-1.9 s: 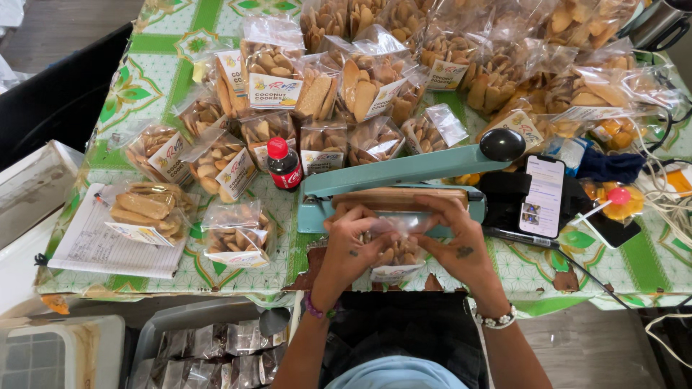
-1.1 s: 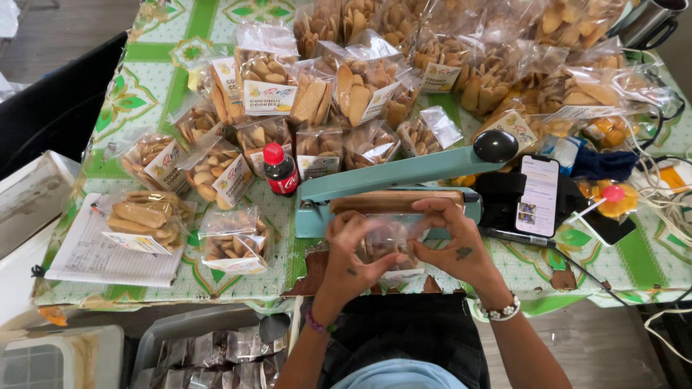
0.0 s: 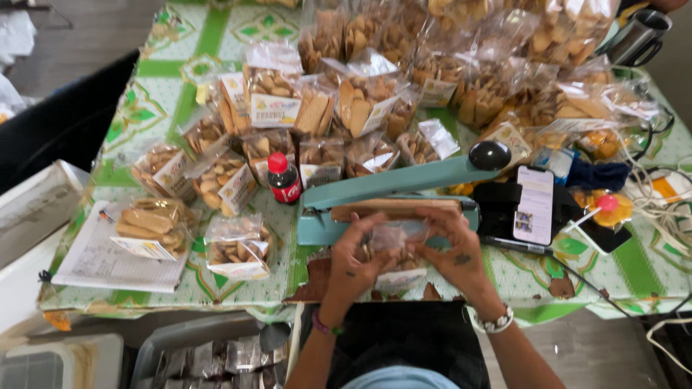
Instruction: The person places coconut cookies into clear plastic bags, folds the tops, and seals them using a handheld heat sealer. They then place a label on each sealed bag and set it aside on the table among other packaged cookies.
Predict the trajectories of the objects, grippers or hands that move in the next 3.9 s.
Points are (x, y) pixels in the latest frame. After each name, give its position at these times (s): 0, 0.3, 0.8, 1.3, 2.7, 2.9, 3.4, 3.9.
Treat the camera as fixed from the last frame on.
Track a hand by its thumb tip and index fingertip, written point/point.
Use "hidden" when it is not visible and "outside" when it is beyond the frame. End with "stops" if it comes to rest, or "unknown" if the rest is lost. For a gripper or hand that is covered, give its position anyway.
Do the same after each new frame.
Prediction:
teal heat sealer: (389, 205) (389, 205) (389, 205) (389, 205) (389, 205) (389, 205) (389, 205) (405, 172)
labelled clear bag of coconut cookies: (397, 257) (398, 255) (399, 251) (399, 258) (442, 247) (425, 248) (422, 241) (424, 241)
left hand: (396, 250)/(383, 218) (390, 244)/(362, 198) (385, 248)/(358, 217) (391, 246)/(368, 204) (406, 224)/(448, 231) (392, 227)/(428, 234) (385, 225)/(423, 234) (388, 226)/(428, 236)
right hand: (410, 247)/(421, 210) (407, 252)/(406, 234) (404, 247)/(408, 234) (412, 253)/(410, 240) (439, 211)/(440, 196) (422, 204)/(422, 191) (416, 205)/(416, 177) (457, 132)/(441, 135)

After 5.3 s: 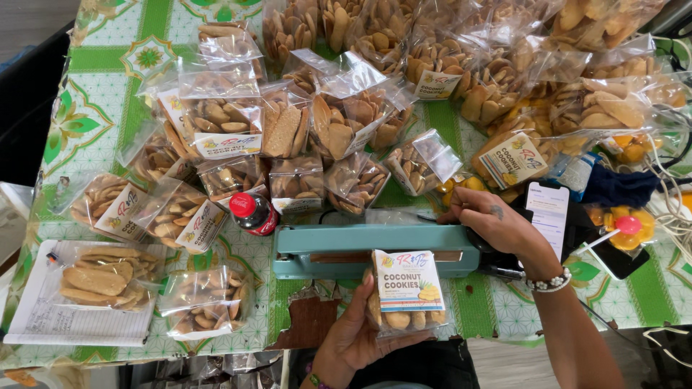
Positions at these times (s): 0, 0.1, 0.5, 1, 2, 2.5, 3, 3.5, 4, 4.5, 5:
teal heat sealer: (378, 246) (378, 246) (378, 246) (378, 247) (376, 248) (375, 247) (373, 248) (375, 266) stops
labelled clear bag of coconut cookies: (408, 290) (408, 290) (407, 290) (408, 290) (407, 291) (405, 290) (397, 314) (377, 374) (372, 345) (389, 363) (460, 107)
left hand: (364, 274)/(410, 280) (365, 274)/(411, 281) (364, 273)/(411, 281) (365, 275)/(411, 282) (363, 276)/(407, 279) (364, 275)/(407, 280) (364, 307)/(391, 280) outside/(353, 300) (355, 343)/(350, 341) (363, 355)/(349, 351) (459, 90)/(447, 81)
right hand: (461, 215)/(466, 219) (460, 215)/(465, 220) (460, 215)/(466, 220) (457, 215)/(465, 221) (459, 215)/(466, 221) (458, 215)/(468, 220) (459, 200)/(453, 197) (397, 364)/(393, 358) (383, 335)/(398, 331) (407, 335)/(457, 333) (496, 82)/(511, 50)

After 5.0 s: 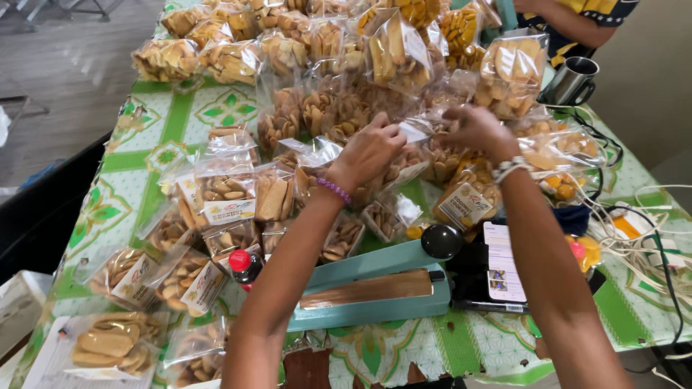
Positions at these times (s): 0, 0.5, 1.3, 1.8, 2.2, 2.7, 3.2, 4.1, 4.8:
labelled clear bag of coconut cookies: (407, 157) (401, 160) (391, 166) stops
labelled clear bag of coconut cookies: (446, 155) (434, 96) (371, 325) (376, 342) (376, 348) (383, 340) (380, 336) (375, 331) (368, 321)
left hand: (407, 147)/(398, 142) (471, 116)/(389, 53) outside/(326, 289) (354, 322)/(328, 284) (347, 336)/(350, 291) (344, 324)/(350, 310) (345, 313)/(345, 304) (338, 344)/(333, 302) (393, 357)/(376, 329)
right hand: (435, 141)/(441, 120) (439, 39)/(445, 50) (375, 385)/(368, 298) (394, 316)/(402, 298) (400, 313)/(403, 303) (399, 308)/(384, 299) (390, 298)/(383, 295) (402, 327)/(401, 300) (382, 350)/(387, 316)

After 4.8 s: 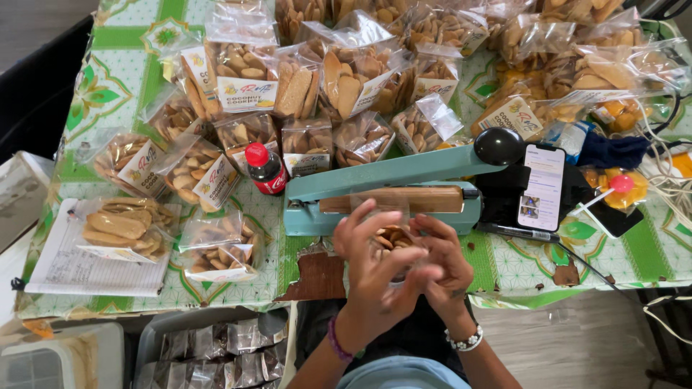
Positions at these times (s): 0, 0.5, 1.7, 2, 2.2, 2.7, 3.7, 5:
labelled clear bag of coconut cookies: (389, 243) (394, 254) (384, 257) (390, 260) (391, 259) (391, 254) (388, 255) (383, 258)
left hand: (430, 273)/(412, 245) (391, 268)/(384, 252) (361, 238)/(363, 219) (366, 238)/(372, 227) (370, 241)/(368, 227) (376, 275)/(371, 247) (374, 250)/(348, 238) (374, 253)/(345, 205)
right hand: (408, 269)/(418, 237) (420, 272)/(418, 256) (426, 245)/(426, 224) (418, 236)/(418, 227) (424, 233)/(424, 223) (424, 263)/(422, 244) (408, 250)/(426, 235) (408, 263)/(395, 236)

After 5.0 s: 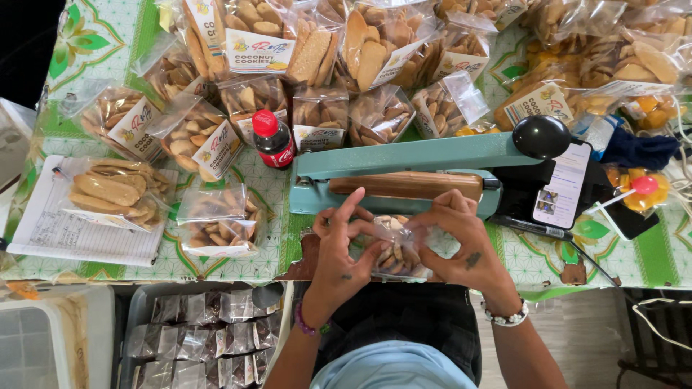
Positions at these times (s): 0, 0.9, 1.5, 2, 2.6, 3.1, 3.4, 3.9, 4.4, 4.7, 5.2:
labelled clear bag of coconut cookies: (397, 249) (467, 280) (430, 226) stops
left hand: (386, 241)/(359, 189) (419, 256)/(478, 257) (388, 202)/(442, 199) (389, 202)/(445, 202) stops
right hand: (422, 255)/(412, 226) (479, 241)/(477, 226) (429, 150)/(429, 147) (423, 164)/(419, 148) (457, 157)/(451, 130) (450, 173)/(446, 135) (445, 175)/(445, 141) (446, 177)/(450, 150) stops

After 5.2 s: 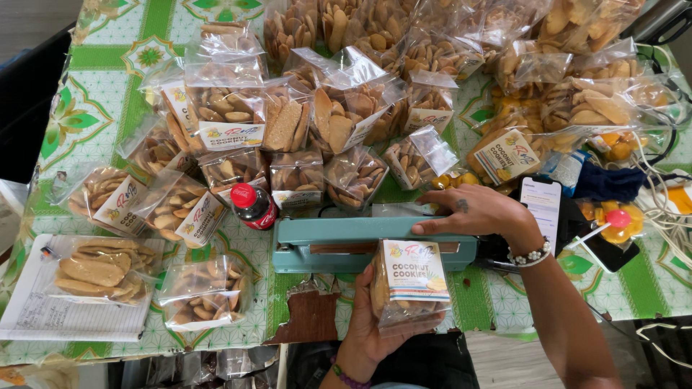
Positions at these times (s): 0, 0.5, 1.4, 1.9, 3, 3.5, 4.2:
labelled clear bag of coconut cookies: (411, 283) (408, 286) (379, 321) (380, 307) (438, 324) (484, 89) (487, 116)
open clear bag of cookies: (382, 33) (382, 33) (382, 33) (382, 33) (382, 33) (382, 33) (400, 7)
left hand: (365, 263)/(417, 257) (365, 272)/(416, 265) (384, 328)/(383, 312) (365, 323)/(360, 316) (391, 336)/(376, 305) (470, 120)/(456, 103) outside
right hand: (416, 232)/(425, 203) (415, 222)/(422, 183) (392, 317)/(388, 311) (408, 309)/(422, 301) (489, 239)/(502, 238) (491, 64)/(500, 60) (451, 47)/outside

